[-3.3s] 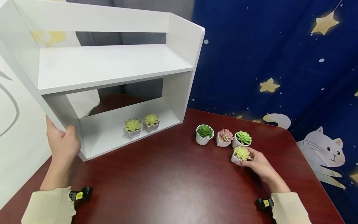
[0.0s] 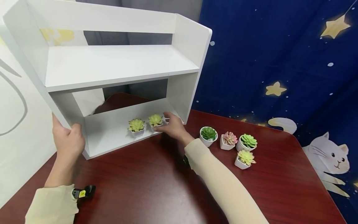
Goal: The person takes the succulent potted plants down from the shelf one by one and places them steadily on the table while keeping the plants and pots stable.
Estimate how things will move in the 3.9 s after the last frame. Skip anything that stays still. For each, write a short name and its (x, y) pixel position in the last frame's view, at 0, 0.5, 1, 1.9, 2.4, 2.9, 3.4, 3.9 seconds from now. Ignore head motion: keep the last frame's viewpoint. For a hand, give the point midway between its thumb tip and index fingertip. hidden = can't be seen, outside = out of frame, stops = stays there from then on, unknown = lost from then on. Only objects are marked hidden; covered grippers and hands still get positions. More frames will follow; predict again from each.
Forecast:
yellow-green succulent in white pot: (156, 123) (156, 122) (155, 123) (163, 128) (178, 140) (199, 147) (211, 151) (219, 154)
right hand: (155, 121) (151, 122) (152, 123) (159, 130) (176, 142) (196, 148) (209, 153) (216, 155)

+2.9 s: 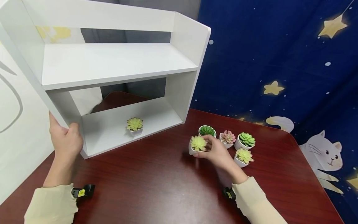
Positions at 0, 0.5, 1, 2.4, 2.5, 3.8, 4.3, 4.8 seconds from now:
yellow-green succulent in white pot: (197, 146) (210, 150) (218, 152) (223, 155) stops
right hand: (194, 147) (207, 152) (214, 154) (219, 156) (219, 155) (167, 137) (144, 134) (135, 128)

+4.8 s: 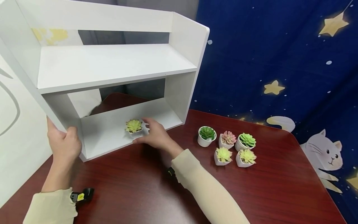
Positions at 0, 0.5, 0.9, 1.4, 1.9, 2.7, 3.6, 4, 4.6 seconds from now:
yellow-green succulent in white pot: (134, 128) (134, 128) (134, 128) (137, 128) (150, 131) (180, 146) (193, 152) (196, 153) (196, 154)
right hand: (134, 130) (130, 128) (130, 128) (132, 128) (144, 132) (174, 147) (188, 153) (191, 154) (192, 156)

